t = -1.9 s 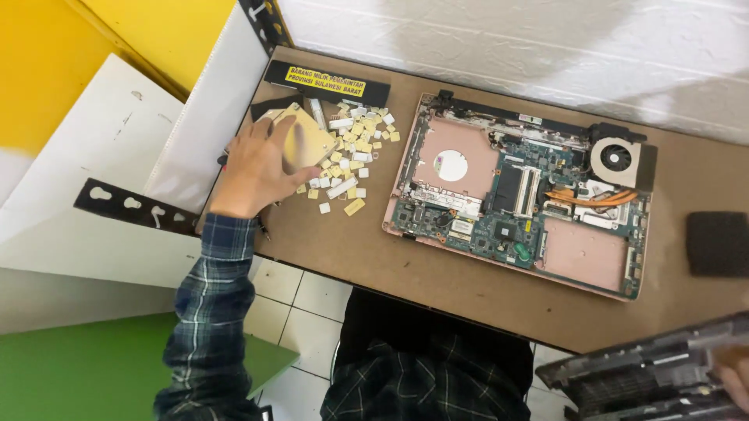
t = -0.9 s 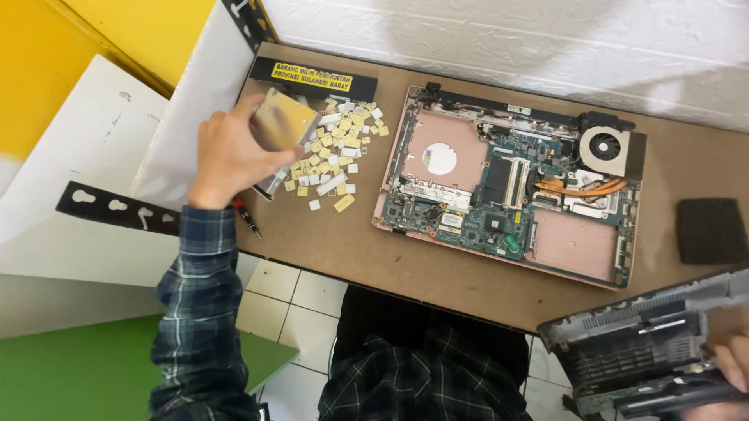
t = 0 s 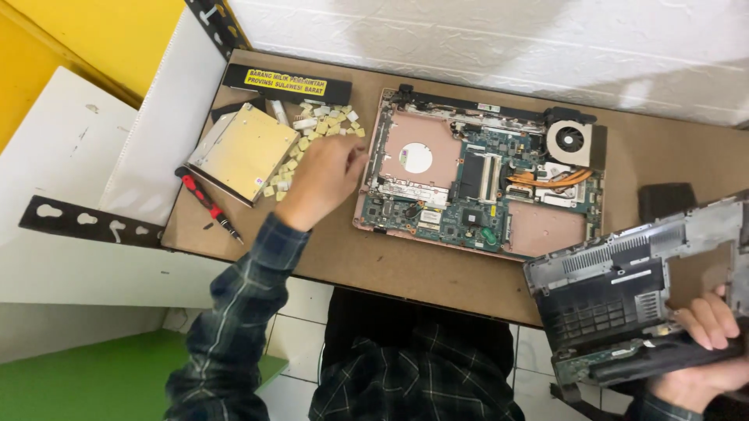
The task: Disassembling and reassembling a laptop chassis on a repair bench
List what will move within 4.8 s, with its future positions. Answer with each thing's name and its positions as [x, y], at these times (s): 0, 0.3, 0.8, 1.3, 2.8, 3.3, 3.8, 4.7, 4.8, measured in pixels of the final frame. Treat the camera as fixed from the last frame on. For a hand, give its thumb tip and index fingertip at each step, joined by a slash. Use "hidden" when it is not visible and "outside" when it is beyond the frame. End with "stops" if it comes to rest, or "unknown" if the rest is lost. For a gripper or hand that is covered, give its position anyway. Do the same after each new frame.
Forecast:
black laptop bottom cover: [655, 292] [664, 285] [660, 287] [656, 280] [684, 290] [700, 285] [682, 247] [631, 138] [519, 146]
left hand: [363, 152]/[364, 165] [374, 137]/[374, 148] [372, 133]/[372, 151] [381, 136]/[378, 145] [384, 137]/[377, 149] [384, 133]/[374, 125] [397, 123]/[393, 116] [381, 187]/[450, 74] [414, 201]/[463, 81]
right hand: [748, 330]/[728, 297] outside/[730, 291] [746, 328]/[727, 287] [740, 324]/[721, 285] [743, 338]/outside outside unknown

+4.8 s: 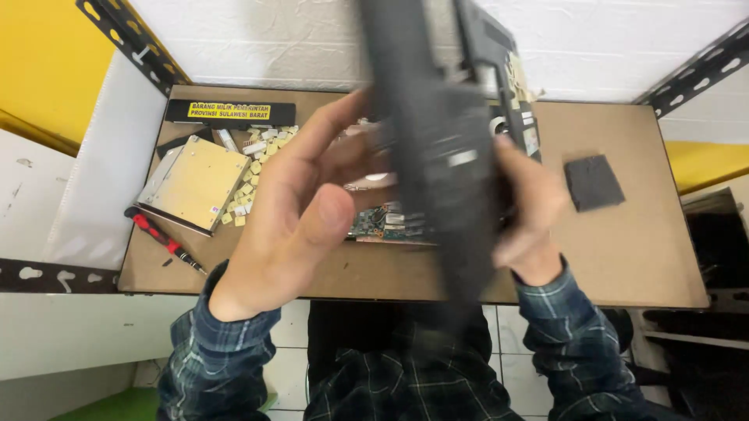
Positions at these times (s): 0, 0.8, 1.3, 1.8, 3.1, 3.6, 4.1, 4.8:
black laptop bottom cover: [451, 146] [455, 152] [478, 149] [478, 155] [462, 165] [500, 145] [484, 157] [488, 142]
left hand: [343, 196]/[381, 98] [336, 174]/[339, 142] [348, 160]/[353, 127] [360, 157]/[364, 127] [367, 144]/[375, 125] [376, 148]/[372, 126] [369, 152]/[354, 170] [368, 125]/[342, 157]
right hand: [502, 202]/[504, 141] [629, 187]/[617, 158] [592, 195]/[591, 173] [589, 191]/[584, 175] [565, 194]/[550, 177] [605, 199]/[607, 176] [592, 192]/[587, 173] [601, 159]/[592, 171]

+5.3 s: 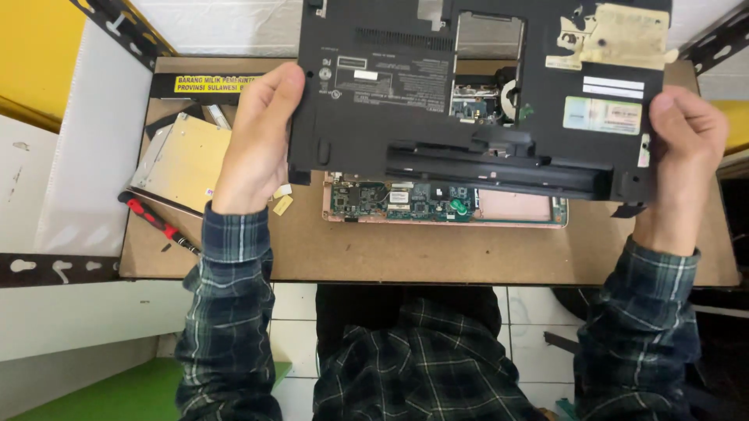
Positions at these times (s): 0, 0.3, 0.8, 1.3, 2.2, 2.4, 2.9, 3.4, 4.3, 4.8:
black laptop bottom cover: [480, 80] [476, 87] [457, 106] [433, 165] [385, 153] [379, 179] [391, 198] [485, 126] [427, 131] [453, 123]
left hand: [297, 71]/[310, 100] [308, 89]/[329, 88] [296, 115]/[312, 93] [273, 74]/[303, 66] [292, 159]/[299, 116] [286, 149]/[309, 115] [345, 125]/[374, 116] [266, 139]/[258, 105] [252, 140]/[276, 136] [279, 154]/[295, 127]
right hand: [648, 101]/[636, 103] [630, 109]/[621, 108] [623, 135]/[602, 132] [664, 139]/[582, 134] [464, 282]/[458, 268] [420, 306]/[409, 297] [405, 279]/[411, 247] [456, 224]/[475, 187] [627, 241]/[602, 202] [584, 185]/[577, 188]

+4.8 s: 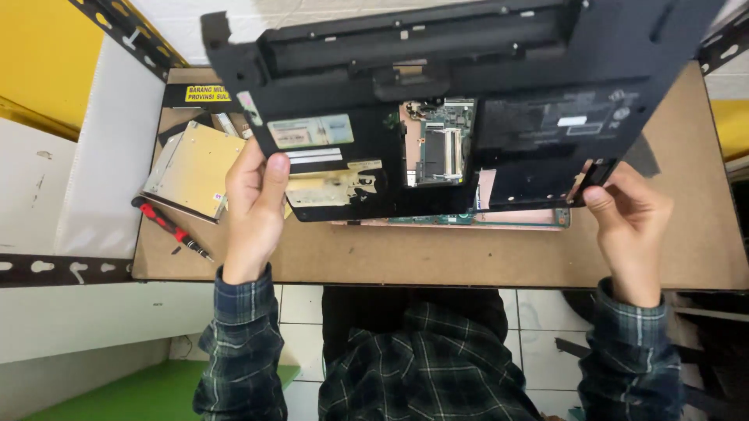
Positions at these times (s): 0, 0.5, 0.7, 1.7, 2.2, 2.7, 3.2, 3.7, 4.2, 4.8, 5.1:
black laptop bottom cover: [451, 123] [447, 139] [450, 140] [451, 147] stops
left hand: [281, 154]/[297, 129] [320, 119]/[297, 151] [333, 124]/[310, 152] [340, 129]/[322, 156] [343, 133]/[324, 159] [341, 131]/[329, 158] [341, 132]/[327, 158] [342, 132]/[326, 159] [343, 130]/[331, 142] [348, 85]/[339, 92] [348, 77]/[338, 90]
right hand: [584, 183]/[577, 186] [584, 176]/[604, 207] [577, 181]/[597, 208] [571, 194]/[577, 208] [569, 201]/[568, 196] [568, 196]/[568, 203] [568, 197]/[567, 195] [568, 192]/[568, 175] [567, 183]/[568, 164] [540, 78]/[557, 111] [537, 80]/[564, 110]

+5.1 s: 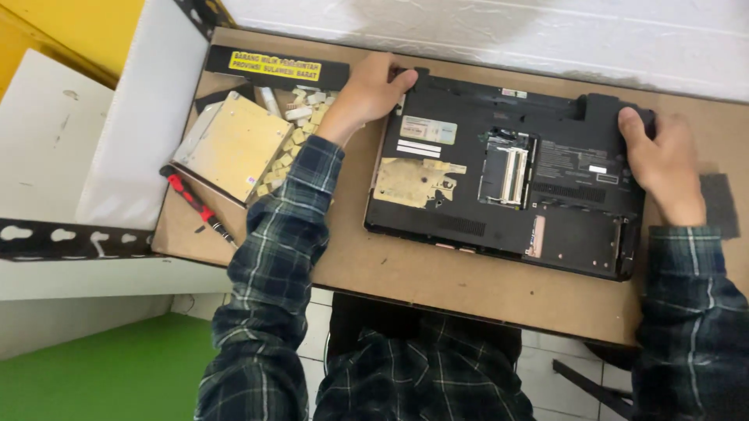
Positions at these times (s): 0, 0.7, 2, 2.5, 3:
black laptop bottom cover: [507, 171] [515, 163] [571, 150] stops
pink laptop chassis with exposed motherboard: [507, 173] [513, 170] [556, 174] stops
left hand: [413, 71]/[399, 84] [410, 64]/[401, 46] [434, 99]/[443, 31] [438, 88]/[440, 33] [440, 72]/[445, 29]
right hand: [626, 108]/[650, 148] [652, 97]/[661, 110] outside outside outside

